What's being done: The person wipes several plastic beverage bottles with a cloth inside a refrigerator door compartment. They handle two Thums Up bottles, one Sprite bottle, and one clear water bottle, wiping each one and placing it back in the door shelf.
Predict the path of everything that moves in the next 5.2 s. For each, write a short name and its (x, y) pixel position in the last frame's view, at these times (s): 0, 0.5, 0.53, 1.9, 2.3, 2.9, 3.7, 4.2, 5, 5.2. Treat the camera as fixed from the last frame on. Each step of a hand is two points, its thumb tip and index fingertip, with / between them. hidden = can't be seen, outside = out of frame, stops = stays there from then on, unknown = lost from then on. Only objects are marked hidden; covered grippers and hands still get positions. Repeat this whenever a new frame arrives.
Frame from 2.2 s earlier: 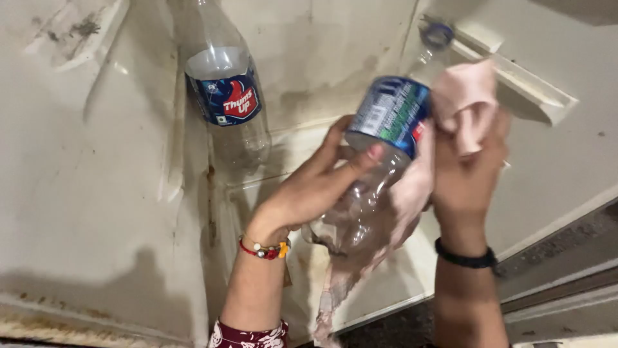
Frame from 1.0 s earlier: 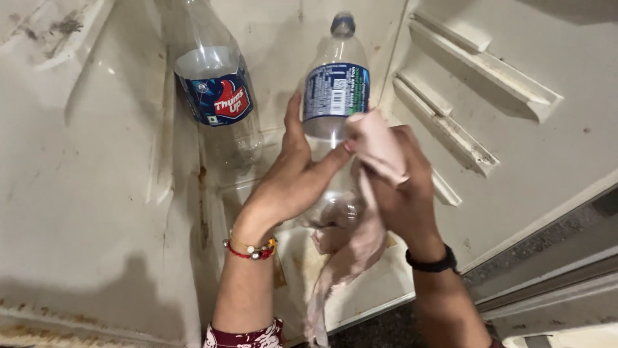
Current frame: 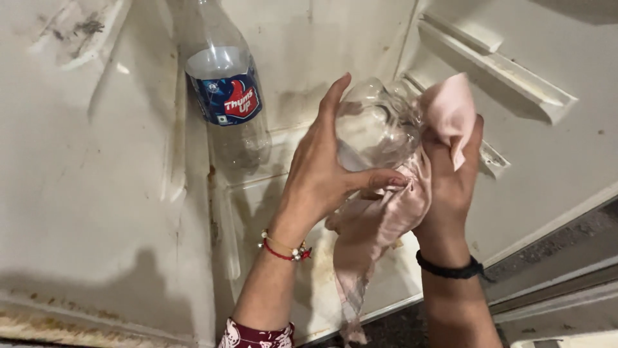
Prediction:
clear plastic Thums Up bottle: (377, 130) (382, 161) (383, 163) (355, 162) (347, 160) (339, 142) (337, 148) (334, 145) (341, 157) (351, 164)
pale pink cloth: (420, 159) (430, 149) (432, 149) (422, 142) (397, 153) (345, 164) (342, 178) (347, 168) (393, 142) (411, 137)
left hand: (402, 186)/(342, 75) (386, 225)/(375, 109) (386, 226)/(376, 110) (326, 123)/(351, 94) (315, 109)/(350, 94) (300, 104)/(327, 83) (303, 100)/(329, 89) (299, 90)/(326, 90) (327, 99)/(339, 93) (342, 108)/(349, 102)
right hand: (431, 133)/(452, 99) (442, 139)/(435, 114) (440, 138)/(431, 116) (416, 141)/(428, 121) (400, 156)/(414, 138) (349, 165)/(376, 129) (334, 186)/(353, 146) (360, 182)/(361, 142) (371, 151)/(398, 112) (399, 134)/(406, 102)

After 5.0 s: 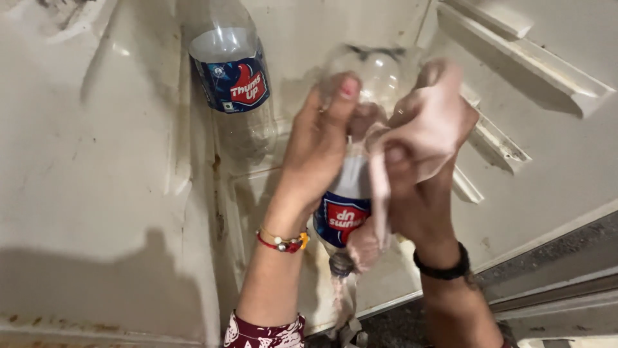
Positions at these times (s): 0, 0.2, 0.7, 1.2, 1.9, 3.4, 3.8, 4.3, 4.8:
clear plastic Thums Up bottle: (359, 150) (369, 157) (369, 156) (367, 152) (367, 153) (368, 166) (383, 177) (378, 113) (401, 154)
pale pink cloth: (417, 135) (437, 131) (438, 129) (386, 138) (391, 140) (447, 133) (466, 151) (417, 138) (501, 133)
left hand: (349, 86)/(360, 80) (365, 97)/(370, 91) (360, 94)/(370, 85) (361, 91)/(368, 83) (366, 100)/(369, 85) (380, 118)/(373, 91) (363, 121)/(401, 104) (379, 108)/(333, 58) (397, 144)/(373, 68)
right hand: (394, 144)/(424, 104) (426, 127)/(433, 92) (421, 130)/(418, 108) (374, 144)/(417, 104) (369, 153)/(418, 107) (437, 136)/(439, 113) (502, 134)/(451, 104) (381, 145)/(406, 114) (475, 130)/(486, 110)

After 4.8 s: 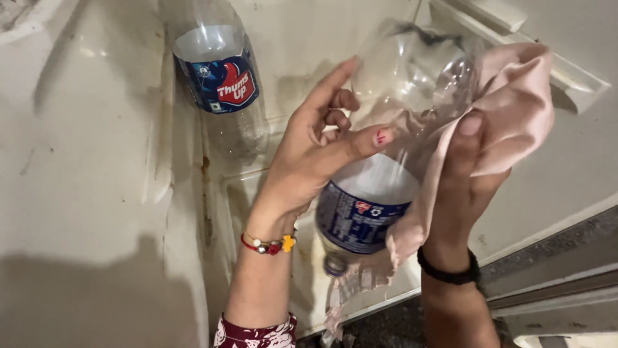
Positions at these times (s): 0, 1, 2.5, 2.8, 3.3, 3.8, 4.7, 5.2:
clear plastic Thums Up bottle: (391, 150) (394, 167) (323, 101) (378, 121) (389, 178) (383, 188) (377, 162) (351, 145)
pale pink cloth: (492, 126) (493, 113) (382, 186) (410, 165) (467, 129) (452, 163) (463, 178) (390, 130)
left hand: (386, 140)/(361, 62) (396, 129)/(392, 95) (288, 88)/(274, 56) (373, 108)/(352, 63) (395, 146)/(399, 121) (402, 208)/(398, 148) (392, 194)/(407, 153) (375, 155)/(342, 97)
right hand: (465, 123)/(478, 102) (494, 107)/(492, 88) (366, 212)/(357, 188) (395, 161)/(388, 118) (435, 149)/(450, 91) (447, 148)/(440, 115) (498, 89)/(478, 98) (361, 132)/(389, 87)

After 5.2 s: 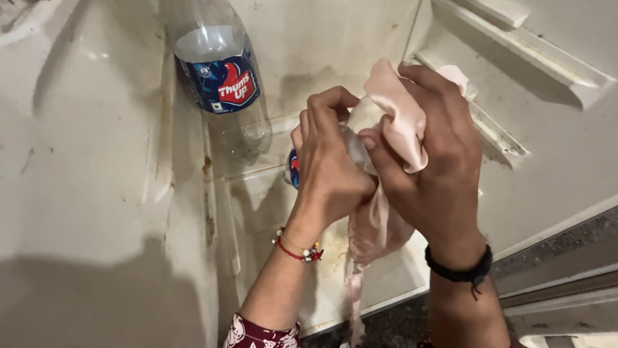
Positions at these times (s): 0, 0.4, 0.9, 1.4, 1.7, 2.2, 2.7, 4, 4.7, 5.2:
clear plastic Thums Up bottle: (355, 145) (357, 134) (358, 129) (409, 153) (392, 129) (407, 152) (426, 142) (431, 142) (424, 142) (403, 133)
pale pink cloth: (396, 130) (420, 133) (406, 171) (493, 160) (465, 148) (496, 147) (465, 188) (379, 251) (378, 247) (471, 133)
left hand: (380, 154)/(347, 97) (404, 151)/(339, 87) (402, 157)/(333, 90) (413, 216)/(375, 97) (415, 180)/(349, 82) (410, 218)/(396, 88) (437, 211)/(404, 82) (440, 222)/(400, 79) (432, 222)/(390, 80) (420, 201)/(376, 78)
right hand: (366, 132)/(395, 86) (400, 118)/(416, 118) (381, 171)/(404, 155) (496, 125)/(501, 127) (428, 133)/(452, 119) (512, 126)/(536, 97) (535, 123)/(504, 95) (463, 137)/(465, 109) (451, 118)/(448, 102) (492, 135)/(459, 123)

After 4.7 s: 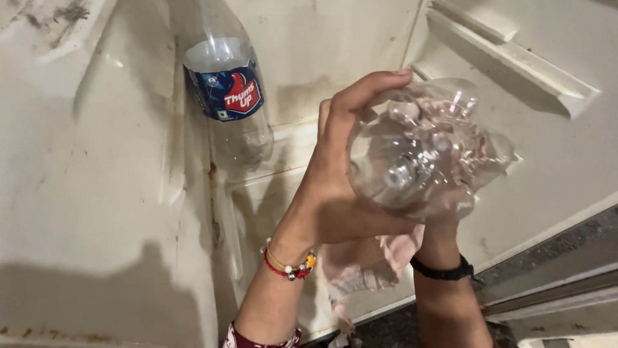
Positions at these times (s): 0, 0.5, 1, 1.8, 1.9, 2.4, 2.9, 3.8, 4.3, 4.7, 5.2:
clear plastic Thums Up bottle: (420, 150) (400, 141) (399, 148) (398, 144) (401, 146) (408, 151) (400, 144) (398, 140) (407, 144) (408, 141) (387, 138)
pale pink cloth: (377, 251) (463, 140) (394, 223) (371, 241) (378, 236) (366, 247) (378, 230) (369, 234) (369, 237) (376, 240) (387, 226)
left hand: (429, 225)/(388, 92) (417, 206)/(374, 89) (410, 202)/(383, 97) (412, 196)/(381, 91) (405, 194)/(388, 97) (419, 218)/(388, 99) (407, 193)/(381, 94) (408, 192)/(381, 93) (411, 198)/(394, 96) (414, 200)/(386, 93) (407, 190)/(363, 85)
right hand: (444, 126)/(441, 111) (483, 141)/(451, 131) (466, 138)/(440, 120) (423, 136)/(407, 113) (426, 137)/(411, 115) (422, 133)/(418, 116) (451, 139)/(434, 119) (432, 140)/(418, 116) (422, 145)/(426, 122) (438, 146)/(439, 116) (447, 144)/(440, 120)

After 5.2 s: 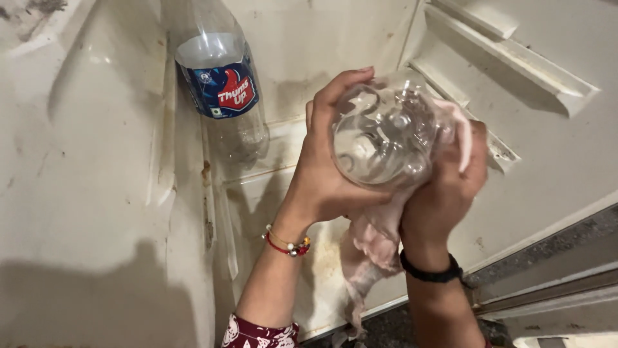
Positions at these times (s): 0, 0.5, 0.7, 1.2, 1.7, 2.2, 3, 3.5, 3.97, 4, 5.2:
clear plastic Thums Up bottle: (384, 133) (385, 130) (396, 132) (388, 131) (381, 127) (401, 141) (386, 143) (368, 127) (374, 142) (377, 144) (387, 195)
pale pink cloth: (384, 222) (391, 217) (377, 232) (385, 221) (391, 211) (365, 241) (444, 140) (421, 128) (421, 117) (430, 117) (443, 191)
left hand: (404, 186)/(361, 80) (399, 181)/(363, 79) (414, 188)/(369, 79) (396, 184)/(368, 78) (395, 178)/(362, 76) (411, 194)/(383, 90) (392, 182)/(364, 77) (399, 172)/(348, 74) (395, 174)/(359, 79) (397, 175)/(363, 81) (401, 228)/(396, 128)
right hand: (446, 141)/(439, 117) (450, 134)/(434, 124) (427, 136)/(424, 111) (448, 128)/(429, 111) (432, 129)/(419, 106) (407, 133)/(390, 118) (465, 127)/(458, 93) (414, 155)/(418, 112) (443, 150)/(418, 102) (451, 145)/(430, 96) (469, 122)/(431, 119)

